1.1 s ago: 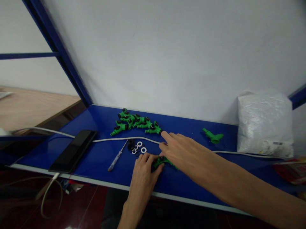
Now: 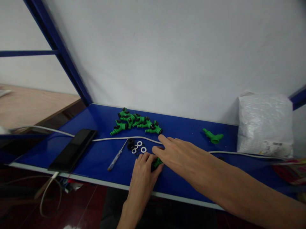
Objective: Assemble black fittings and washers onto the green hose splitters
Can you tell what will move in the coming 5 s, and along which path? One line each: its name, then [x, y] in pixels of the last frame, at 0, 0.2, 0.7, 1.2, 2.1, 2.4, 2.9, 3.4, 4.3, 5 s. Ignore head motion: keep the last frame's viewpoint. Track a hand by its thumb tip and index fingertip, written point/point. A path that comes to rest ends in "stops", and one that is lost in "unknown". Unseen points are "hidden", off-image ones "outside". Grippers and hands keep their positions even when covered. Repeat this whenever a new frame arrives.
green Y hose splitter: [157, 163] [159, 162] [158, 163] [159, 161] [168, 158] [168, 157] [167, 157] [166, 160] [157, 157] [141, 150]
screwdriver with red and clear handle: hidden hidden hidden hidden [210, 168] [198, 164] [206, 167] stops
left hand: [158, 163]/[159, 158] [158, 164]/[159, 158] [158, 164]/[159, 158] [158, 164]/[158, 159] [160, 161]/[161, 153] [160, 161]/[162, 153] [161, 161]/[162, 154] [162, 163]/[163, 154] [158, 161]/[156, 151] [140, 153]/[141, 146]
right hand: [173, 160]/[154, 152] [168, 156]/[156, 151] [168, 159]/[154, 151] [167, 156]/[164, 155] [218, 176]/[214, 171] [207, 171]/[202, 163] [191, 175]/[181, 168] [177, 172]/[174, 167] [167, 163]/[162, 165] [145, 149]/[144, 149]

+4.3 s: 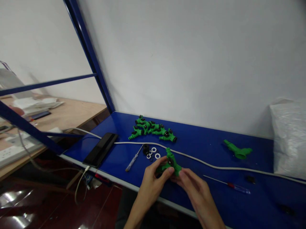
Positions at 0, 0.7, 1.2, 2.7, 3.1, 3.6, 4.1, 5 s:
green Y hose splitter: [171, 163] [156, 155] [153, 153] [177, 163] [178, 160] [179, 160] [180, 161] [185, 159]
left hand: [172, 167]/[170, 158] [155, 157]/[156, 151] [152, 157]/[153, 151] [174, 171]/[177, 157] [181, 164]/[182, 156] [183, 159]/[185, 157] [181, 161]/[186, 157] [184, 153]/[189, 154]
right hand: [182, 171]/[176, 172] [159, 155]/[159, 155] [156, 155]/[157, 155] [182, 158]/[175, 158] [182, 158]/[176, 158] [183, 159]/[175, 156] [182, 159]/[175, 156] [188, 154]/[176, 152]

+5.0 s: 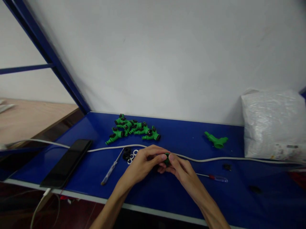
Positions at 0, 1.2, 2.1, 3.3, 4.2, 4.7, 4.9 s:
green Y hose splitter: [167, 162] [164, 161] [162, 162] [158, 178] [159, 159] stops
left hand: [166, 156]/[172, 155] [165, 156]/[167, 161] [166, 154]/[164, 163] [152, 166]/[156, 168] [136, 167]/[136, 168] [162, 144]/[161, 145] [165, 144]/[163, 144]
right hand: [169, 155]/[158, 154] [166, 158]/[156, 151] [165, 158]/[155, 152] [153, 188]/[149, 174] [157, 160]/[157, 157] [157, 158]/[155, 153] [159, 154]/[155, 153]

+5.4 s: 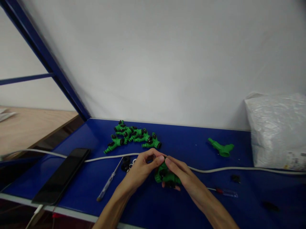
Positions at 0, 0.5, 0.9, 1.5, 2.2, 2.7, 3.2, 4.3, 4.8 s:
green Y hose splitter: [166, 176] [167, 177] [168, 173] [172, 175] [171, 174] [170, 174] [170, 175] [163, 159] [156, 196]
small black O-ring: [165, 156] [166, 158] hidden hidden [167, 160] [165, 162] [165, 166] hidden hidden
left hand: [165, 157]/[164, 162] [167, 157]/[166, 162] [168, 156]/[171, 154] [170, 158]/[173, 156] [168, 157]/[172, 161] [166, 156]/[171, 161] [167, 156]/[170, 164] [163, 157]/[162, 148] [160, 204]/[160, 187]
right hand: [164, 158]/[156, 158] [167, 159]/[156, 157] [168, 160]/[159, 159] [167, 159]/[157, 163] [167, 161]/[157, 161] [167, 161]/[157, 160] [166, 160]/[157, 163] [175, 158]/[169, 161] [146, 170]/[146, 170]

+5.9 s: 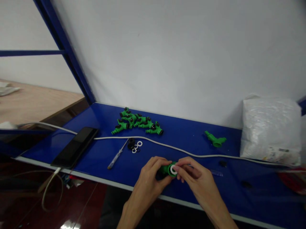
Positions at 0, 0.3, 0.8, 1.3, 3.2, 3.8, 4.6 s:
green Y hose splitter: [169, 170] [168, 169] [167, 168] [166, 168] [168, 160] [169, 161] [165, 158]
left hand: [172, 175]/[173, 165] [171, 175]/[172, 164] [170, 174]/[170, 163] [169, 174]/[170, 162] [166, 168]/[165, 154] [169, 172]/[163, 149] [170, 164]/[166, 158]
right hand: [173, 167]/[176, 169] [172, 167]/[175, 168] [174, 176]/[169, 171] [174, 175]/[168, 171] [175, 163]/[176, 158] [175, 164]/[175, 156] [174, 166]/[172, 154]

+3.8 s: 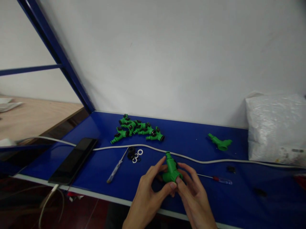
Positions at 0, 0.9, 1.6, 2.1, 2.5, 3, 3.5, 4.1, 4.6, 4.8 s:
green Y hose splitter: [171, 171] [167, 168] [170, 168] [168, 169] [167, 169] [167, 170] [163, 178] [173, 169] [166, 172] [163, 180]
left hand: [172, 184]/[164, 158] [173, 175]/[168, 167] [167, 175]/[165, 162] [167, 175]/[165, 165] [168, 177]/[163, 162] [170, 180]/[163, 163] [173, 185]/[165, 174] [171, 178]/[169, 175] [174, 184]/[167, 162] [163, 188]/[163, 165]
right hand: [178, 176]/[178, 165] [177, 177]/[174, 163] [176, 177]/[174, 162] [174, 177]/[169, 164] [176, 177]/[167, 166] [179, 177]/[168, 165] [177, 175]/[166, 168] [180, 176]/[176, 162] [174, 180]/[168, 170] [175, 155]/[168, 153]

